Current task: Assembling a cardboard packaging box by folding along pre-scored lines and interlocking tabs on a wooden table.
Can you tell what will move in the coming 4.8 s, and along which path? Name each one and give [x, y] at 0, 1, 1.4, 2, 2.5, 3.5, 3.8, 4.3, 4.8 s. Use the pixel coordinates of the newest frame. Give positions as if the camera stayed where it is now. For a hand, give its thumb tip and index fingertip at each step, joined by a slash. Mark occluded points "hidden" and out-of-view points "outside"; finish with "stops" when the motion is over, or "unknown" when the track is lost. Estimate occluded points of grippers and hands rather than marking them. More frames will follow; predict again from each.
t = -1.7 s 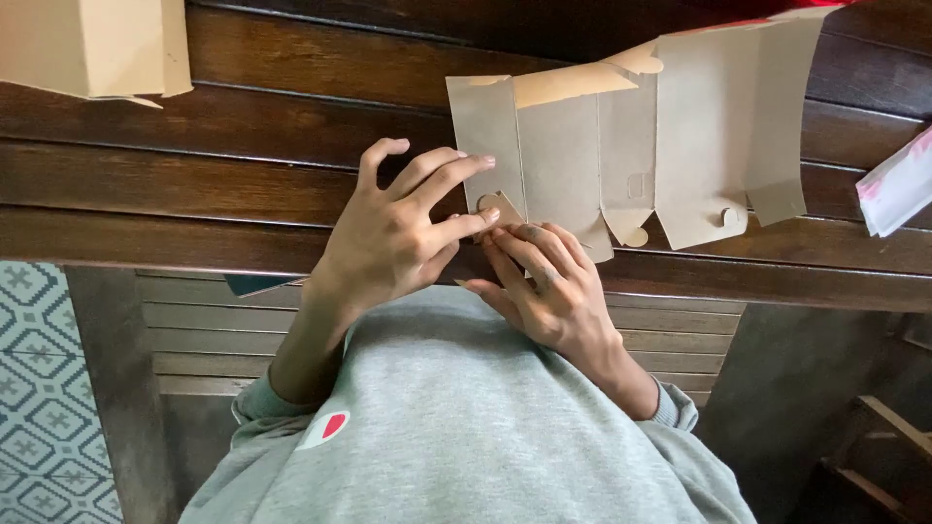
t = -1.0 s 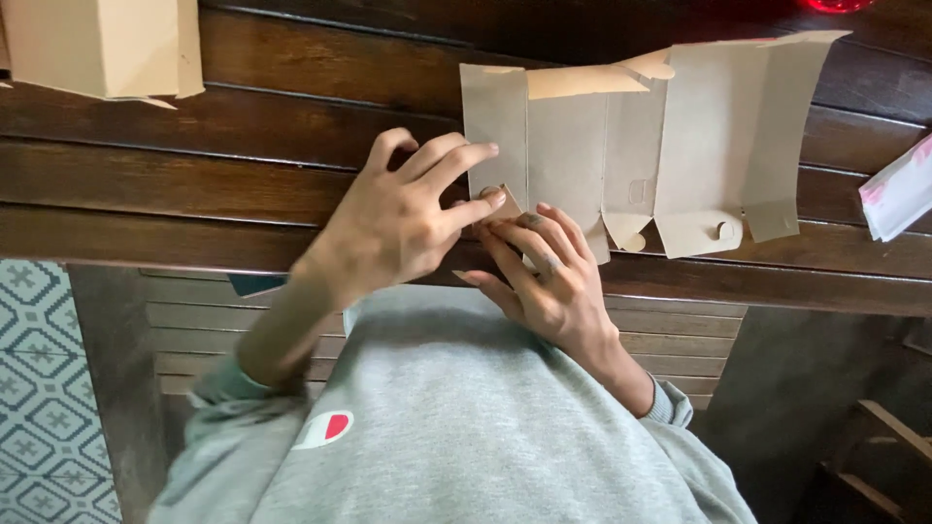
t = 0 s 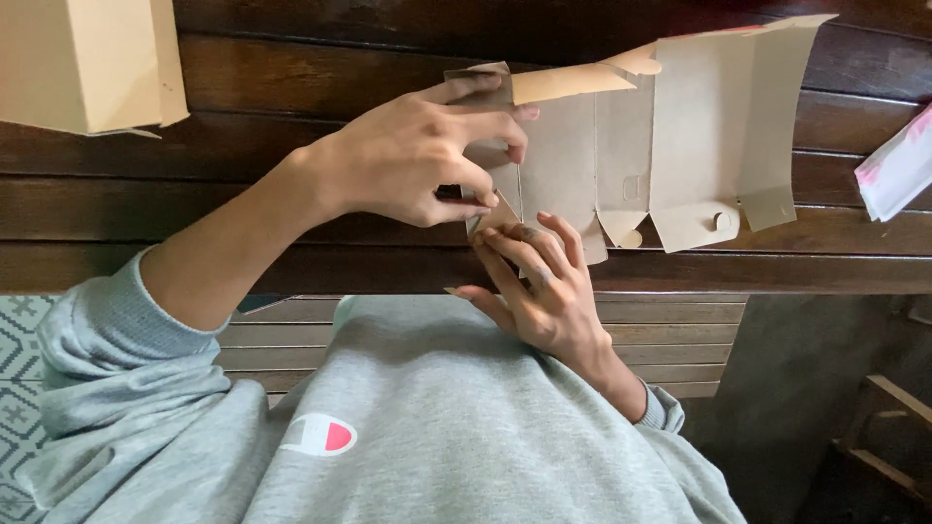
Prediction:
left hand: [487, 215]/[480, 210] [485, 220]/[474, 212] [494, 220]/[481, 213] [491, 221]/[482, 211] [491, 224]/[482, 213] [491, 222]/[481, 213] [486, 223]/[480, 214] [494, 219]/[478, 213] [523, 221]/[500, 207]
right hand: [452, 288]/[476, 247] [476, 261]/[491, 241] [508, 242]/[518, 231] [496, 251]/[513, 235] [474, 263]/[496, 243] [454, 278]/[465, 248] [469, 270]/[482, 241] [502, 259]/[520, 228] [552, 266]/[570, 230]

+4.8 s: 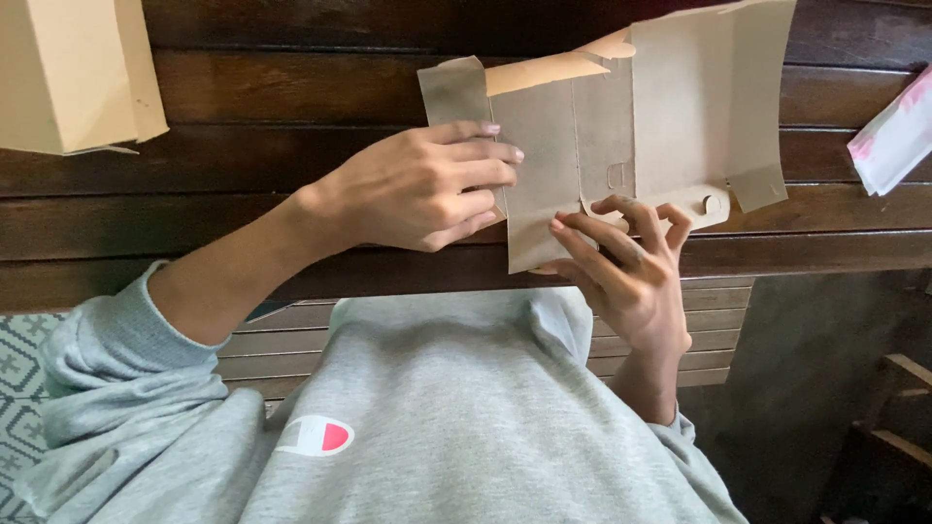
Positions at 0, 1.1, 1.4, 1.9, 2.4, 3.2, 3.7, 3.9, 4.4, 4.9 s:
unfolded brown cardboard box blank: [607, 127] [607, 121] [607, 123] [606, 123] [607, 123] [608, 124] [609, 122] [609, 122] [565, 120] [551, 118]
left hand: [503, 215]/[480, 203] [503, 212]/[513, 186] [501, 214]/[514, 188] [504, 215]/[511, 191] [501, 215]/[510, 191] [502, 216]/[514, 190] [503, 216]/[515, 190] [502, 216]/[511, 192] [490, 190]/[472, 163] [492, 166]/[434, 185]
right hand: [537, 259]/[552, 221] [553, 187]/[564, 194] [563, 206]/[569, 212] [526, 219]/[526, 218] [517, 223]/[512, 222] [552, 212]/[556, 212] [568, 207]/[569, 209] [562, 212]/[572, 210] [564, 225]/[579, 208] [557, 198]/[563, 198]

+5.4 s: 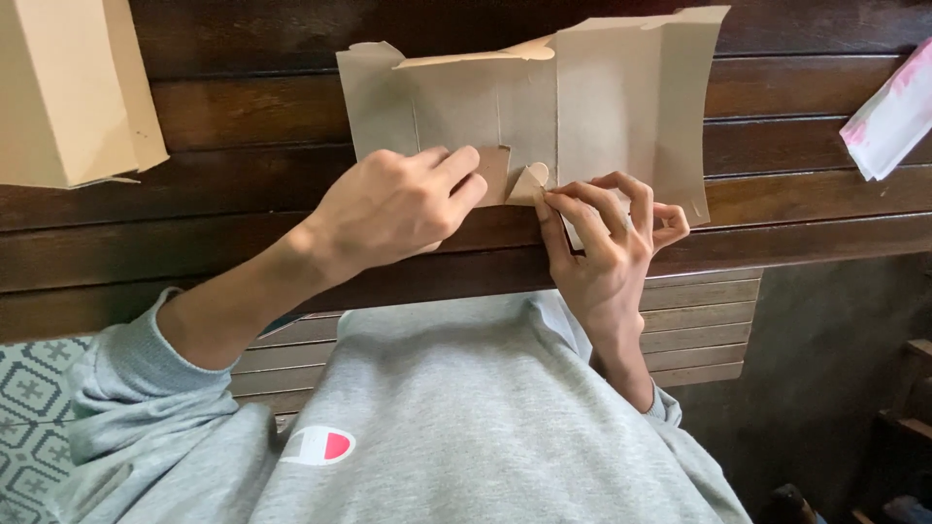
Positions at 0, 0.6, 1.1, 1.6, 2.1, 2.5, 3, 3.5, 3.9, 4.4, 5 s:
unfolded brown cardboard box blank: [532, 124] [518, 131] [520, 130] [519, 131] [518, 131] [518, 132] [517, 132] [519, 132] [519, 130] [512, 131] [519, 123]
left hand: [444, 171]/[443, 201] [469, 207]/[521, 188] [464, 198]/[509, 195] [484, 208]/[522, 193] [482, 212]/[518, 196] [482, 211]/[517, 196] [478, 209]/[522, 195] [479, 212]/[518, 196] [488, 229]/[511, 192] [456, 217]/[496, 196] [473, 232]/[504, 185]
right hand: [537, 195]/[546, 198] [534, 193]/[529, 193] [529, 214]/[527, 212] [532, 209]/[533, 215] [510, 217]/[503, 219] [509, 218]/[502, 219] [537, 211]/[536, 215] [547, 211]/[545, 214] [588, 219]/[582, 210] [620, 185]/[626, 187] [593, 197]/[589, 191]

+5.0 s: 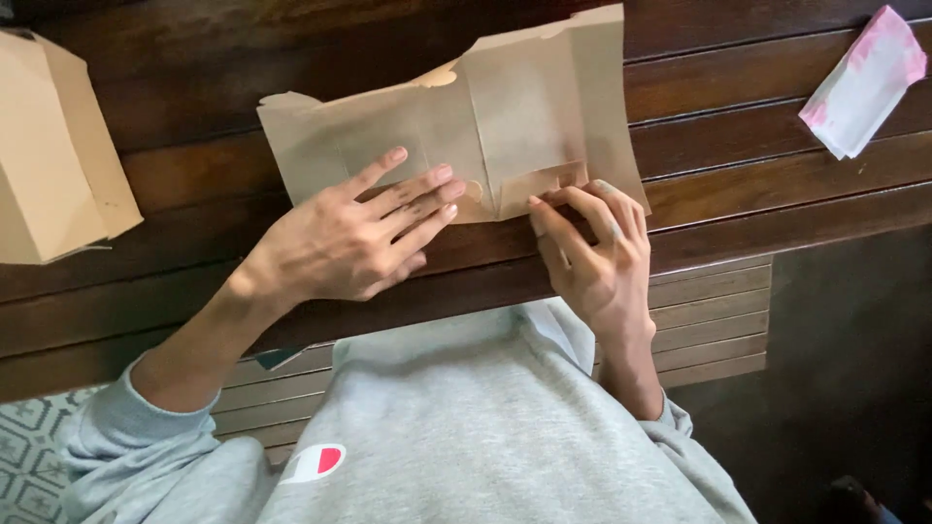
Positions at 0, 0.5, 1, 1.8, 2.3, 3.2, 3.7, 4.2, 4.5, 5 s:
left hand: [429, 256]/[452, 208] [423, 309]/[470, 206] [478, 336]/[505, 231] [475, 302]/[519, 201] [481, 295]/[518, 190] stops
right hand: [540, 211]/[531, 206] [487, 265]/[493, 208] [477, 281]/[486, 229] [519, 247]/[552, 205] [509, 240]/[536, 208] [496, 250]/[515, 212] [545, 222]/[565, 198] [550, 222]/[568, 200] [546, 221]/[565, 203] [519, 232]/[555, 207]

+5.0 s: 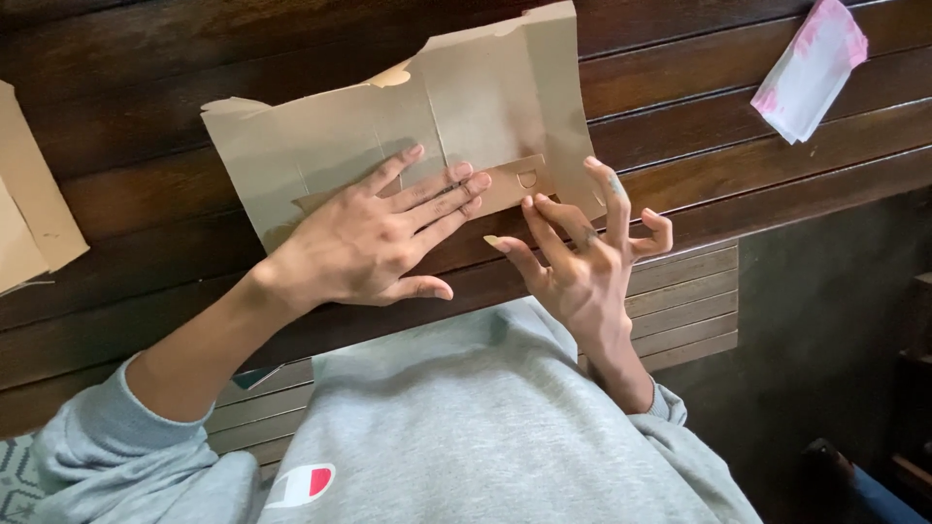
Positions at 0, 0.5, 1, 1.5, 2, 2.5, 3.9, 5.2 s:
unfolded brown cardboard box blank: [414, 144] [413, 143] [392, 146] [388, 149] [385, 144] [386, 145] [387, 143] [395, 146]
left hand: [453, 297]/[482, 197] [455, 299]/[479, 199] [434, 268]/[457, 205] [434, 262]/[454, 209] [434, 259]/[454, 203] [435, 254]/[454, 205] [429, 249]/[454, 206] [436, 250]/[448, 211]
right hand: [489, 235]/[523, 208] [442, 257]/[471, 229] [545, 288]/[560, 278] [538, 250]/[562, 233] [540, 232]/[553, 210] [526, 227]/[542, 199] [539, 212]/[543, 214] [684, 178]/[676, 184]

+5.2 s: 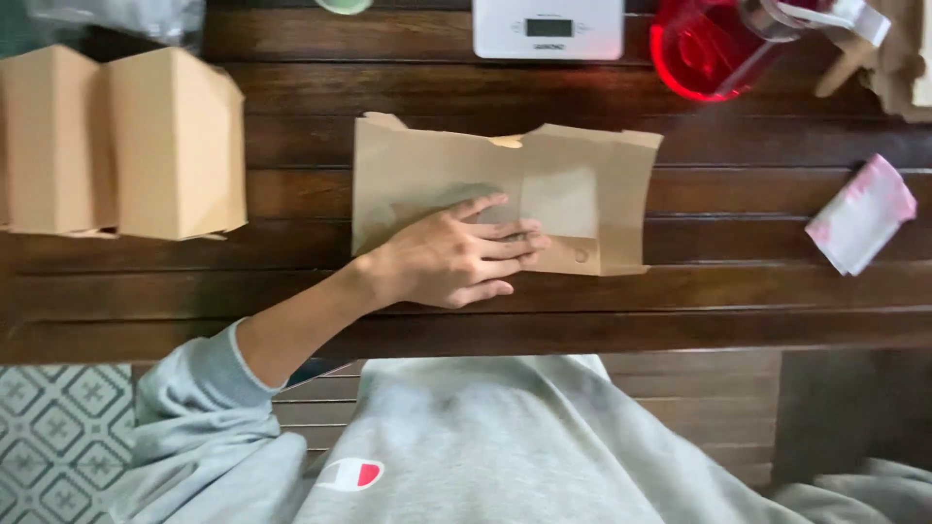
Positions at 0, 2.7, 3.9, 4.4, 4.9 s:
unfolded brown cardboard box blank: [501, 201] [503, 203] [498, 202] [505, 197] [521, 184]
left hand: [514, 291]/[529, 262] [523, 271]/[528, 259] [380, 235]/[354, 228] [353, 242]/[355, 244] [386, 211]/[384, 221]
right hand: [735, 283]/[727, 287] [780, 148]/[753, 139] [606, 132]/[617, 123] [640, 110]/[641, 108] [498, 212]/[501, 188]

